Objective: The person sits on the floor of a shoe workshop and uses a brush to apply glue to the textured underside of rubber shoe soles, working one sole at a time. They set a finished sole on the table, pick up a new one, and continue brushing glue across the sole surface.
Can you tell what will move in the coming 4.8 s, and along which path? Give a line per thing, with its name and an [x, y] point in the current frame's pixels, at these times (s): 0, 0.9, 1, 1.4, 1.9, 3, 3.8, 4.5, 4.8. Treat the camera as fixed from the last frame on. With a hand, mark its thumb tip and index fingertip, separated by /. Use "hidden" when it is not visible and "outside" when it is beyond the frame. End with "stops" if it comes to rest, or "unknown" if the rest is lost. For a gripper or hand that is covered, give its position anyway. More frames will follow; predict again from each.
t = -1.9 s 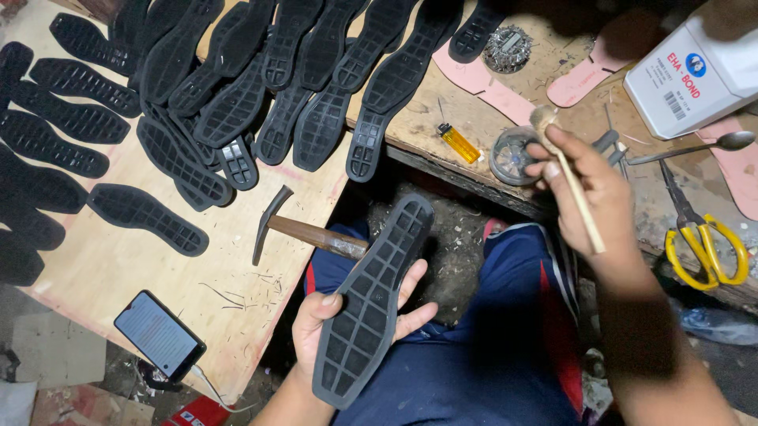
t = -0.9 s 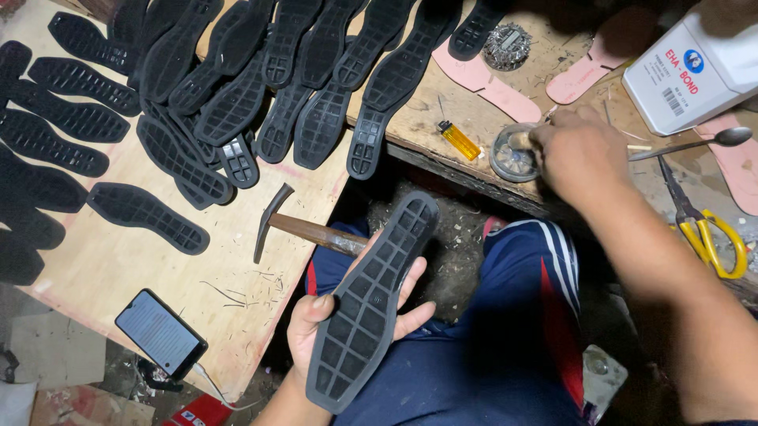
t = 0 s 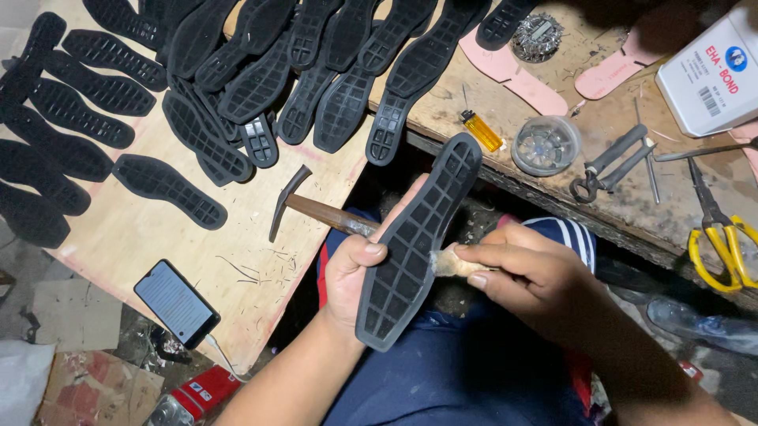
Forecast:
black rubber shoe sole: [417, 240] [415, 206] [416, 210] [428, 228] [435, 229] [409, 272] [390, 286] [373, 287] [372, 293]
wooden-handled glue brush: [486, 269] [450, 298] [441, 306] [438, 311] [437, 281] [477, 235] [473, 230] [471, 254] [496, 228]
left hand: [374, 248]/[429, 184] [372, 209]/[418, 151] [376, 206]/[421, 151] [399, 213]/[434, 172] [382, 198]/[448, 180] [337, 199]/[443, 185] [376, 227]/[430, 205] [366, 236]/[414, 206] [365, 239]/[416, 213]
right hand: [482, 278]/[466, 248] [449, 313]/[439, 286] [441, 323]/[430, 297] [444, 328]/[426, 302] [434, 296]/[425, 272] [454, 256]/[448, 232] [465, 233]/[460, 214] [474, 259]/[465, 238] [491, 246]/[485, 221]

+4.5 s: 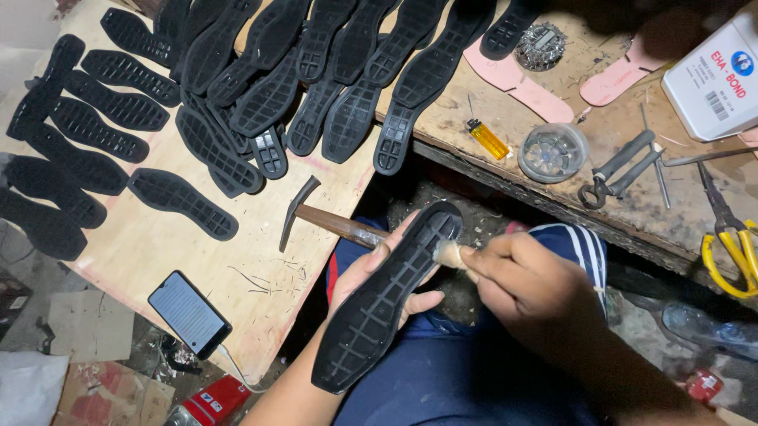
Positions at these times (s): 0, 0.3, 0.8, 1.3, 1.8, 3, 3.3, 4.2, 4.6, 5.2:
black rubber shoe sole: [385, 296] [384, 302] [385, 300] [389, 305] [388, 282] [404, 227] [402, 233] [404, 212] [432, 230] [434, 239]
wooden-handled glue brush: [483, 263] [507, 236] [485, 260] [501, 236] [503, 226] [449, 307] [466, 275] [458, 299] [452, 274] [456, 282]
left hand: [378, 246]/[424, 215] [377, 248]/[427, 222] [380, 251]/[423, 220] [387, 260]/[433, 229] [366, 240]/[414, 218] [367, 218]/[412, 171] [362, 220]/[411, 173] [373, 193]/[404, 151] [405, 206]/[436, 170] [372, 202]/[445, 180]
right hand: [486, 267]/[476, 246] [503, 254]/[497, 229] [484, 274]/[476, 261] [491, 253]/[483, 234] [500, 237]/[500, 212] [433, 320]/[411, 307] [456, 295]/[443, 282] [443, 314]/[437, 302] [436, 302]/[420, 284] [439, 291]/[424, 275]

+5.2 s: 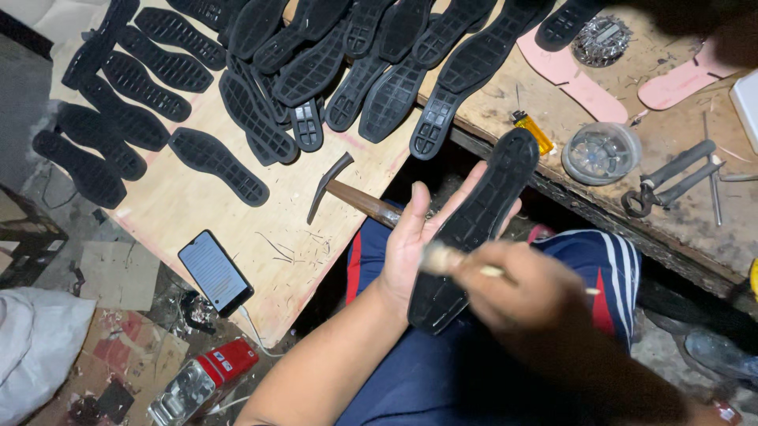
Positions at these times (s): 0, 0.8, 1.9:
black rubber shoe sole: [471, 227] [443, 267] [414, 269]
wooden-handled glue brush: [493, 271] [520, 232] [572, 217]
left hand: [414, 182]/[490, 168] [413, 235]/[469, 208] [381, 233]/[443, 209]
right hand: [472, 279]/[460, 261] [515, 233]/[515, 205] [558, 228]/[564, 203]

